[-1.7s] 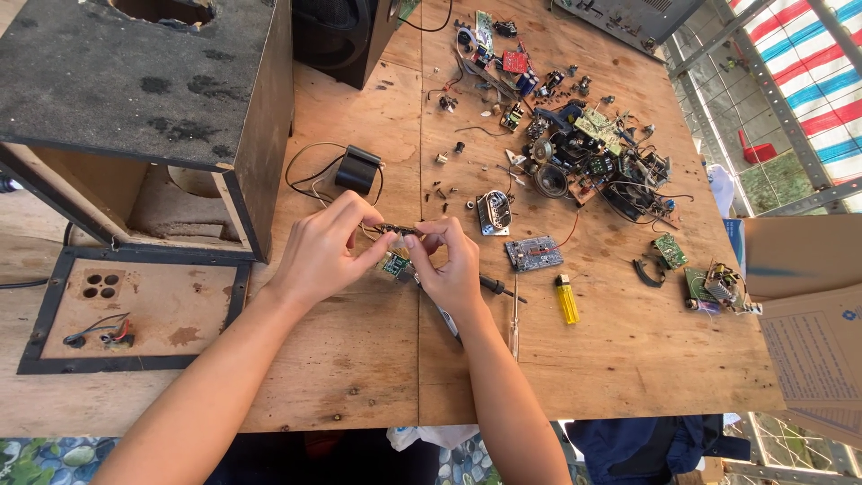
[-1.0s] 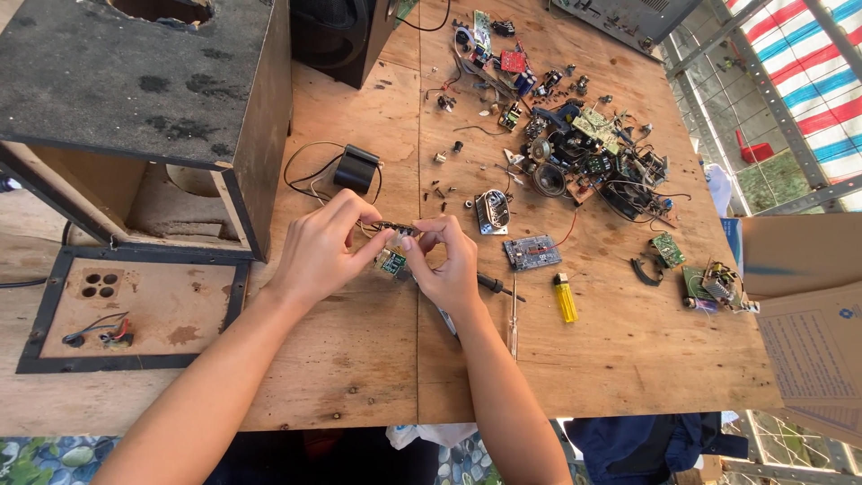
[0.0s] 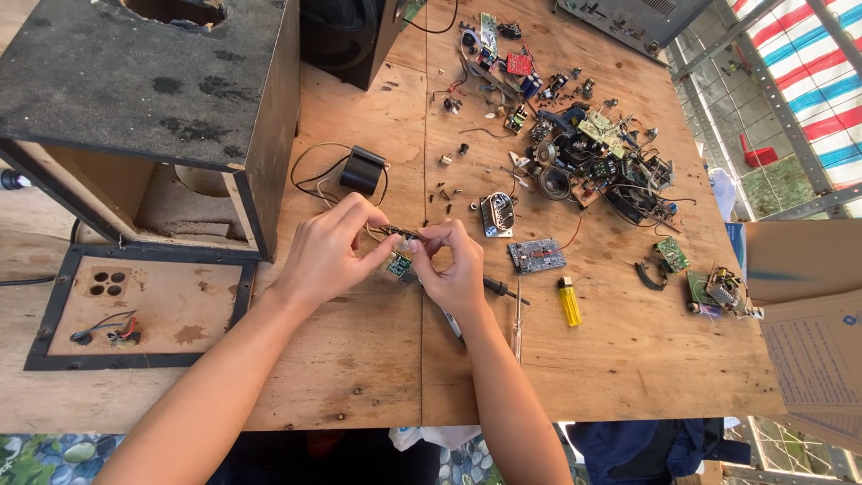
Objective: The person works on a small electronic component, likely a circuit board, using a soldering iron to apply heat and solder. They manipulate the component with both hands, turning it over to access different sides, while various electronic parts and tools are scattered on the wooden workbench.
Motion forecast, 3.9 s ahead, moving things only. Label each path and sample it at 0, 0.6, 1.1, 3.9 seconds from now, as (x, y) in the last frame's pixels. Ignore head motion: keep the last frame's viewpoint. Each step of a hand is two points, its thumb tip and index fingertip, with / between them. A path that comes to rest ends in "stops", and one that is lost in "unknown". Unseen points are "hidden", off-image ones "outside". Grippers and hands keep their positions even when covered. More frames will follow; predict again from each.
left hand: (396, 240)/(383, 228) (396, 241)/(384, 228) (400, 240)/(384, 229) outside

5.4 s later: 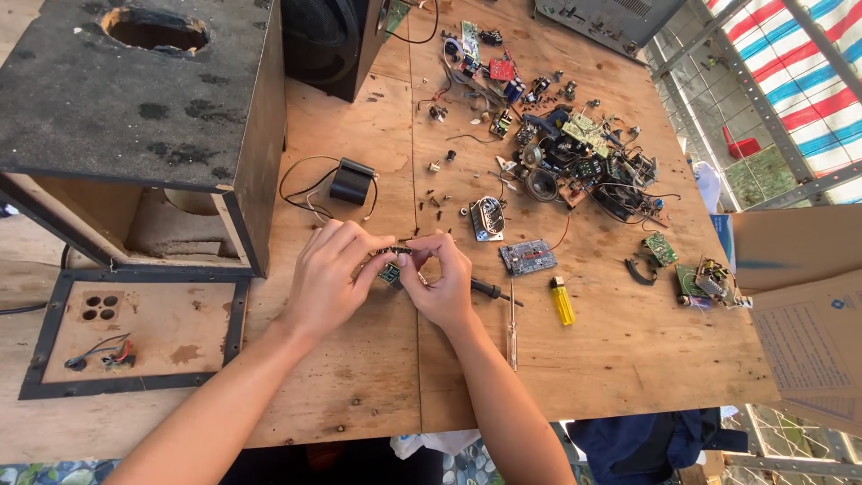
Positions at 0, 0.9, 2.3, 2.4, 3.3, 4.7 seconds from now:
right hand: (402, 253)/(409, 247) (403, 253)/(406, 243) (405, 256)/(408, 247) (407, 253)/(409, 245) (385, 260)/(406, 231) (377, 267)/(406, 211)

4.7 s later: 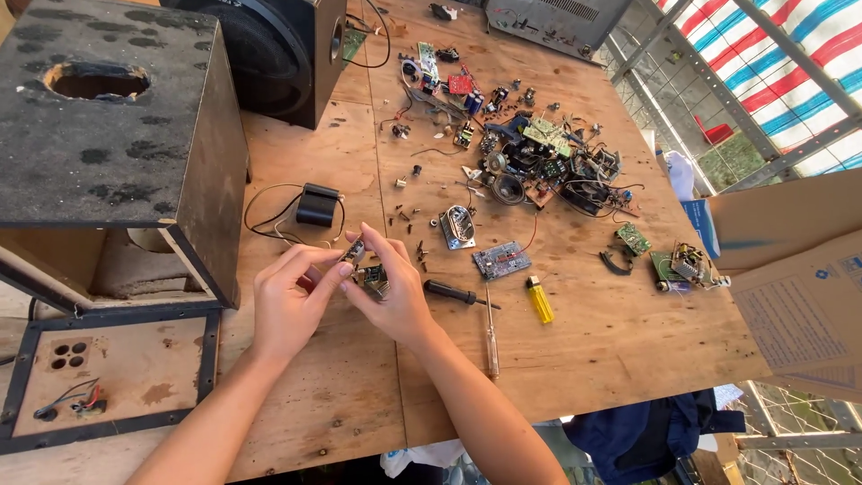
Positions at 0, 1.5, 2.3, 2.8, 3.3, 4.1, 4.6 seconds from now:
small circuit board assembly with ribbon cable: (354, 253) (354, 262) (366, 260) (366, 259) (363, 258) (364, 269) (353, 267)
left hand: (347, 262)/(343, 254) (356, 278)/(338, 250) (373, 304)/(333, 230) (374, 306)/(342, 233) (369, 303)/(345, 237) (346, 262)/(358, 249) (339, 260)/(343, 255)
right hand: (341, 282)/(362, 225) (337, 282)/(365, 232) (370, 284)/(365, 230) (366, 282)/(363, 226) (360, 282)/(362, 228) (343, 294)/(360, 238) (339, 294)/(354, 238)

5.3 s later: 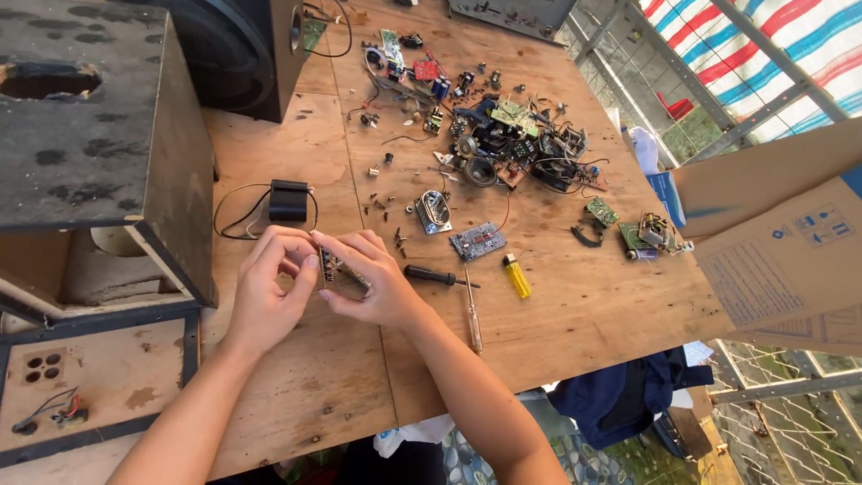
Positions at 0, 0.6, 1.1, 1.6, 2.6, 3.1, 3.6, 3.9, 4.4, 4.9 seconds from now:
small circuit board assembly with ribbon cable: (327, 265) (320, 271) (316, 272) (312, 269) (313, 270) (309, 271) (334, 249) (315, 240) (319, 245) (317, 247)
left hand: (313, 253)/(314, 256) (305, 269)/(304, 275) (301, 271)/(300, 277) (298, 270)/(296, 273) (297, 270)/(299, 268) (291, 272)/(290, 270) (327, 263)/(323, 242) (295, 241)/(308, 230) (294, 240)/(304, 234) (288, 239)/(303, 230)
right hand: (317, 294)/(315, 237) (318, 296)/(310, 249) (316, 292)/(308, 249) (313, 289)/(309, 249) (312, 294)/(310, 246) (310, 297)/(308, 248) (323, 269)/(340, 219) (330, 254)/(333, 220) (343, 244)/(335, 240) (344, 246)/(342, 252)

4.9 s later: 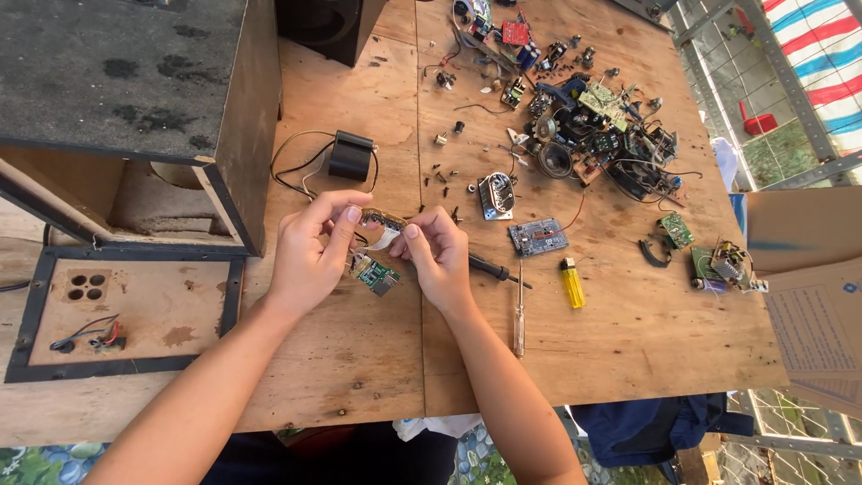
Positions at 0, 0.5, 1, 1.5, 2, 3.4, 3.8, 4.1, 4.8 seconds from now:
small circuit board assembly with ribbon cable: (382, 222) (380, 221) (391, 228) (392, 226) (391, 227) (395, 233) stops
left hand: (356, 210)/(374, 202) (350, 206)/(366, 215) (378, 226)/(384, 207) (379, 222)/(388, 211) (375, 221)/(388, 207) (380, 229)/(389, 213) (381, 230)/(391, 213) stops
right hand: (409, 224)/(405, 230) (405, 230)/(404, 238) (401, 233)/(407, 218) (405, 231)/(406, 219) (401, 234)/(405, 222) (385, 268)/(408, 224) (395, 261)/(408, 223) (402, 250)/(409, 225) (409, 237)/(408, 222)

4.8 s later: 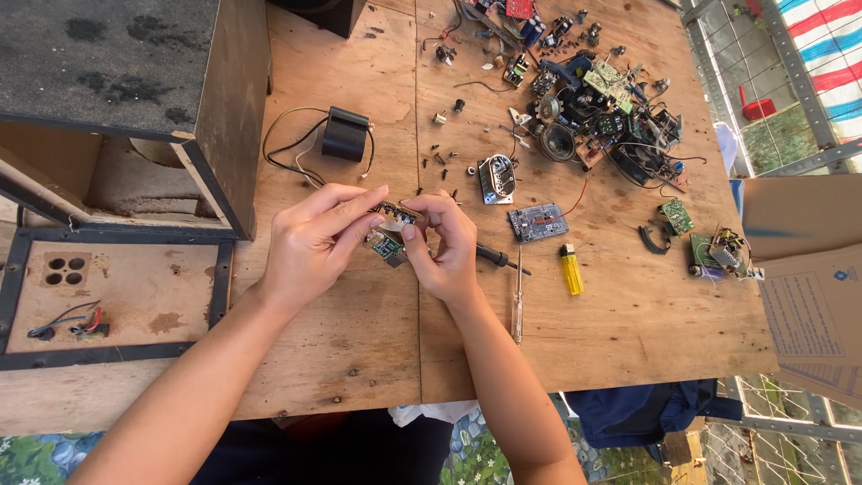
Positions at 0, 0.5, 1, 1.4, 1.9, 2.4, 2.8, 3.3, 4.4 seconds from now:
small circuit board assembly with ribbon cable: (396, 214) (396, 212) (392, 215) (376, 219) (393, 230) (386, 228) (375, 204) (375, 205) (383, 213)
left hand: (377, 212)/(389, 191) (379, 210)/(389, 189) (375, 212)/(386, 197) (374, 217)/(372, 200) (387, 234)/(390, 215) (382, 235)/(385, 211) (363, 200)/(360, 186) (365, 202)/(366, 192) (375, 212)/(376, 201)
right hand: (407, 223)/(406, 207) (411, 219)/(408, 204) (398, 219)/(402, 208) (390, 226)/(392, 210) (472, 353)/(515, 338) outside (393, 215)/(396, 217) (390, 213)/(396, 211) (394, 217)/(403, 219)

